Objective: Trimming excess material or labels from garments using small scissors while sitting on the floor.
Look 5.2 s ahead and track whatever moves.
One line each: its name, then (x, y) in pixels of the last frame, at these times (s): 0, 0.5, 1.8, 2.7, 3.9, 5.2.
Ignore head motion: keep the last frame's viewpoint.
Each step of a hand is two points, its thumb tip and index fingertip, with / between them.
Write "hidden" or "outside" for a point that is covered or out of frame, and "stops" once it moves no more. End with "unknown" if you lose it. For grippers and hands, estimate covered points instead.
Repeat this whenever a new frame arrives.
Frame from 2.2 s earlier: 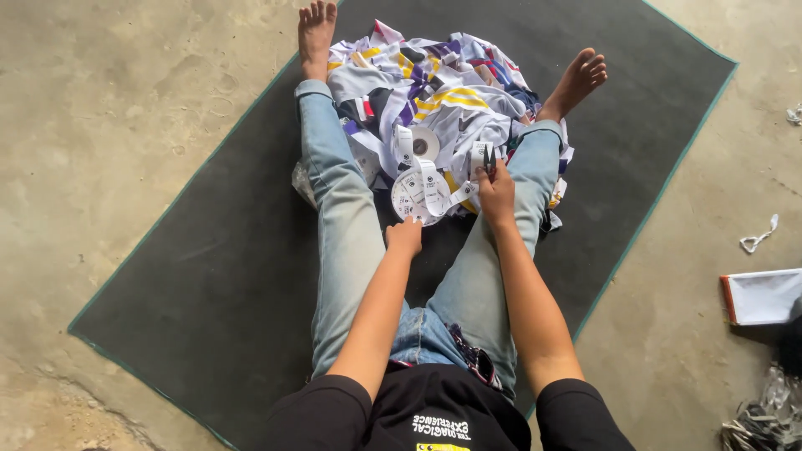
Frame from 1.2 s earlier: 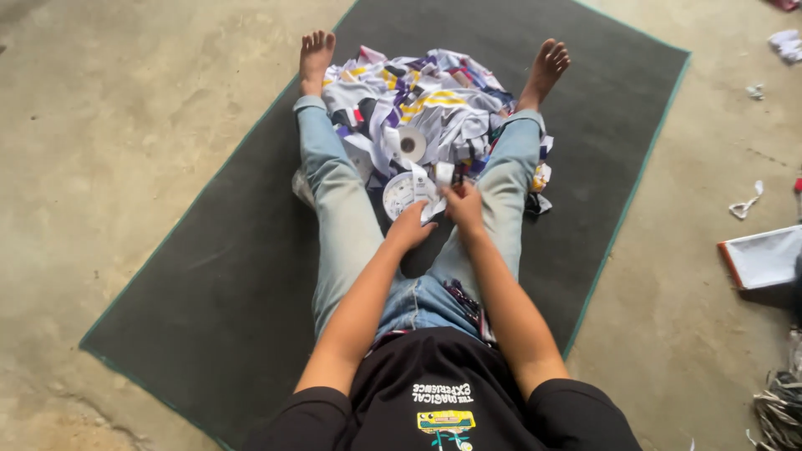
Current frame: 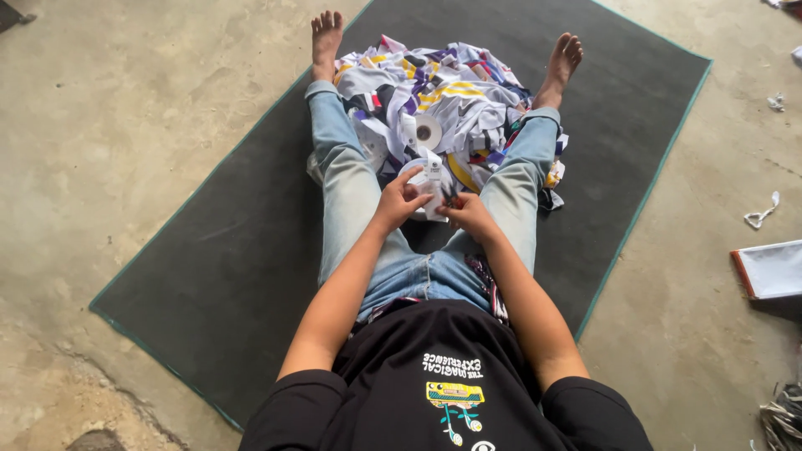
small black thread snips: (451, 198) (478, 177) (483, 178) (461, 185) hidden (456, 187)
white printed label ribbon: (434, 194) (449, 187) (454, 121) (441, 109) (425, 207) (422, 149)
left hand: (429, 196)/(422, 168) (436, 216)/(436, 178) (438, 87)/(439, 83) (414, 9)/(410, 19) (432, 195)/(424, 191) (423, 182)/(426, 168)
right hand: (436, 210)/(443, 210) (456, 183)/(462, 180) (467, 176)/(474, 175) (435, 199)/(444, 200) (436, 237)/(419, 223) (435, 212)/(435, 170)

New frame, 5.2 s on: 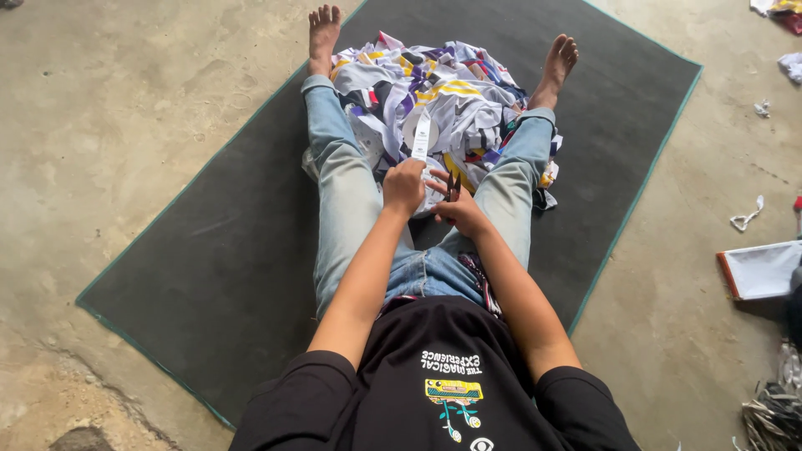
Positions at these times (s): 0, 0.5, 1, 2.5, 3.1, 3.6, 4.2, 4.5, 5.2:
small black thread snips: (454, 187) (453, 177) (465, 159) (458, 176) (437, 194) (448, 184) (448, 187) (448, 186) (443, 169)
white printed label ribbon: (420, 148) (431, 176) (427, 178) (432, 167) (418, 177) (428, 183) (430, 173) (413, 159) (415, 205)
left hand: (420, 181)/(424, 167) (431, 182)/(439, 157) (429, 163)/(429, 146) (439, 176)/(436, 171) (414, 158)/(414, 160) (435, 168)/(429, 184) (447, 144)/(447, 150) (392, 82)/(405, 83) (425, 169)/(425, 180)
right hand: (431, 210)/(432, 169) (426, 202)/(426, 163) (436, 162)/(440, 152) (432, 180)/(442, 184) (417, 214)/(443, 210) (424, 190)/(444, 198) (421, 194)/(445, 202) (420, 193)/(437, 202) (421, 179)/(432, 185)

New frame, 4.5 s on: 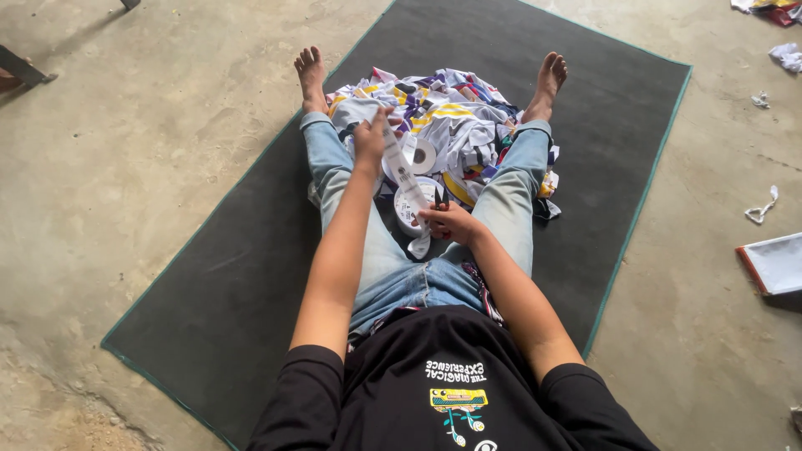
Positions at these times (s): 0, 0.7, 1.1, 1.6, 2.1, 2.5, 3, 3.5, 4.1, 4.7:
small black thread snips: (441, 202) (439, 187) (429, 195) (422, 192) (429, 186) (451, 181) (448, 184) (451, 183) (446, 185) (484, 169)
white printed label ribbon: (406, 179) (416, 224) (416, 204) (410, 202) (413, 203) (431, 202) (433, 206) (429, 189) (405, 177) (413, 173)
left hand: (381, 111)/(393, 110) (422, 189)/(424, 199) (425, 181)/(431, 186) (415, 178)/(423, 181) (397, 167)/(408, 170) (421, 168)/(427, 177) (438, 162)/(436, 185) (440, 167)/(441, 181) (376, 152)/(385, 150) (354, 151)/(361, 148)
right hand: (415, 210)/(433, 217) (419, 198)/(430, 203) (411, 207)/(425, 214) (406, 198)/(418, 204) (410, 198)/(417, 201) (429, 184)/(431, 188) (428, 186)/(436, 194) (429, 185)/(435, 193) (420, 191)/(430, 198) (457, 169)/(463, 180)

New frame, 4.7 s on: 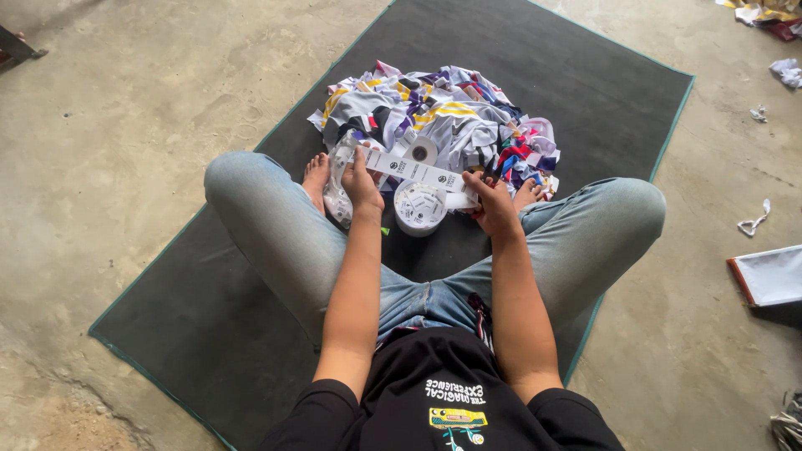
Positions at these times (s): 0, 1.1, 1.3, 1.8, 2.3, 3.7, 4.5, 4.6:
small black thread snips: (490, 173) (474, 177) (469, 179) (455, 186) stops
white printed label ribbon: (417, 173) (439, 197) (439, 196) (428, 193) stops
left hand: (357, 147)/(365, 144) (438, 170)/(440, 179) (438, 174)/(440, 176) (428, 166)/(428, 165) (434, 172)/(433, 173) (423, 164)/(424, 165) (429, 166)/(430, 167) (429, 166)/(430, 167)
right hand: (463, 172)/(468, 182) (449, 176)/(454, 186) (444, 179)/(448, 188) (427, 195)/(434, 195) stops

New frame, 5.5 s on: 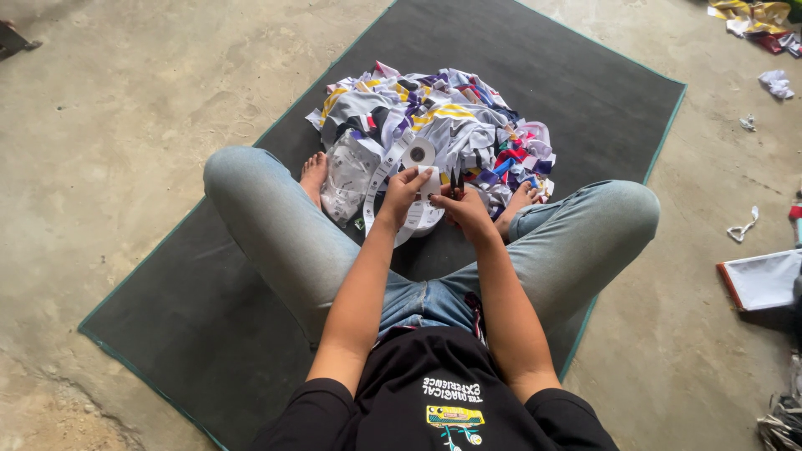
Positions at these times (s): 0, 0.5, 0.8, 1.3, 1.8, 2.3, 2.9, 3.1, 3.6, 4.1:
small black thread snips: (456, 187) (447, 192) (435, 208) (450, 167) (478, 116) (477, 122) (466, 130) (465, 131) (466, 136) (482, 129)
white printed label ribbon: (427, 187) (421, 188) (407, 165) (402, 180) (447, 164) (450, 165) (446, 157) (443, 150) (423, 124) (415, 116)
left hand: (433, 171)/(433, 172) (421, 148)/(426, 155) (395, 110)/(401, 112) (390, 136)/(373, 153) (434, 131)/(441, 148) (439, 138)/(437, 123) (433, 125)/(450, 125) (428, 123)/(442, 114) (394, 99)/(401, 84) (366, 86)/(365, 70)
right hand: (430, 196)/(433, 194) (423, 209)/(430, 207) (428, 229)/(433, 225) (423, 179)/(427, 176) (451, 134)/(459, 130) (452, 138)/(460, 135) (443, 156)/(454, 157) (445, 156)/(451, 156) (442, 157)/(448, 152) (459, 148)/(459, 143)

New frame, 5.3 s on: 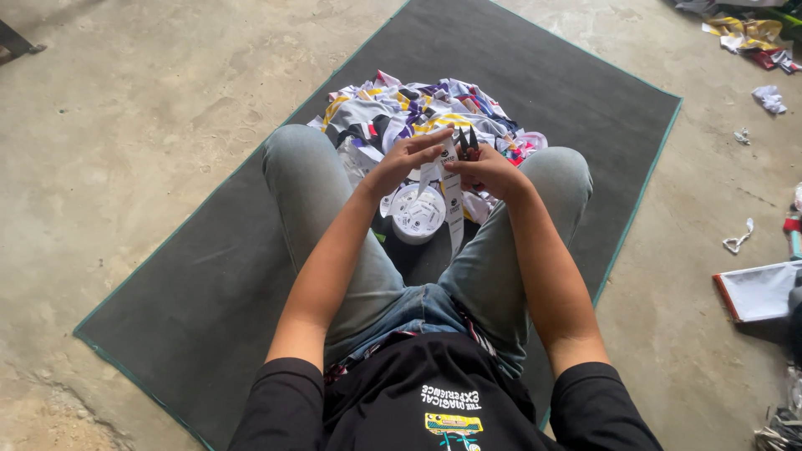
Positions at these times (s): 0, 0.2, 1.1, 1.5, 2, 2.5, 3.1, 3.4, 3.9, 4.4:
small black thread snips: (469, 145) (470, 145) (511, 124) (511, 125) (511, 125) (494, 134) (493, 134) (490, 132) (488, 136) (474, 145)
white printed label ribbon: (451, 175) (453, 176) (437, 131) (438, 131) (441, 137) (456, 177) (449, 179) (448, 177) (445, 180) (454, 175)
left hand: (441, 147)/(454, 128) (446, 153)/(460, 137) (401, 119)/(384, 114) (402, 119)/(385, 116) (412, 125)/(392, 120) (445, 160)/(447, 142) (441, 154)/(445, 136) (438, 150)/(443, 132) (443, 157)/(451, 135) (442, 153)/(454, 137)
right hand: (444, 165)/(450, 164) (442, 166)/(452, 167) (482, 127)/(481, 144) (480, 126)/(484, 144) (479, 128)/(487, 145) (459, 138)/(469, 149) (460, 140)/(465, 148) (459, 142)/(464, 150) (455, 144)/(461, 150) (448, 160)/(450, 162)

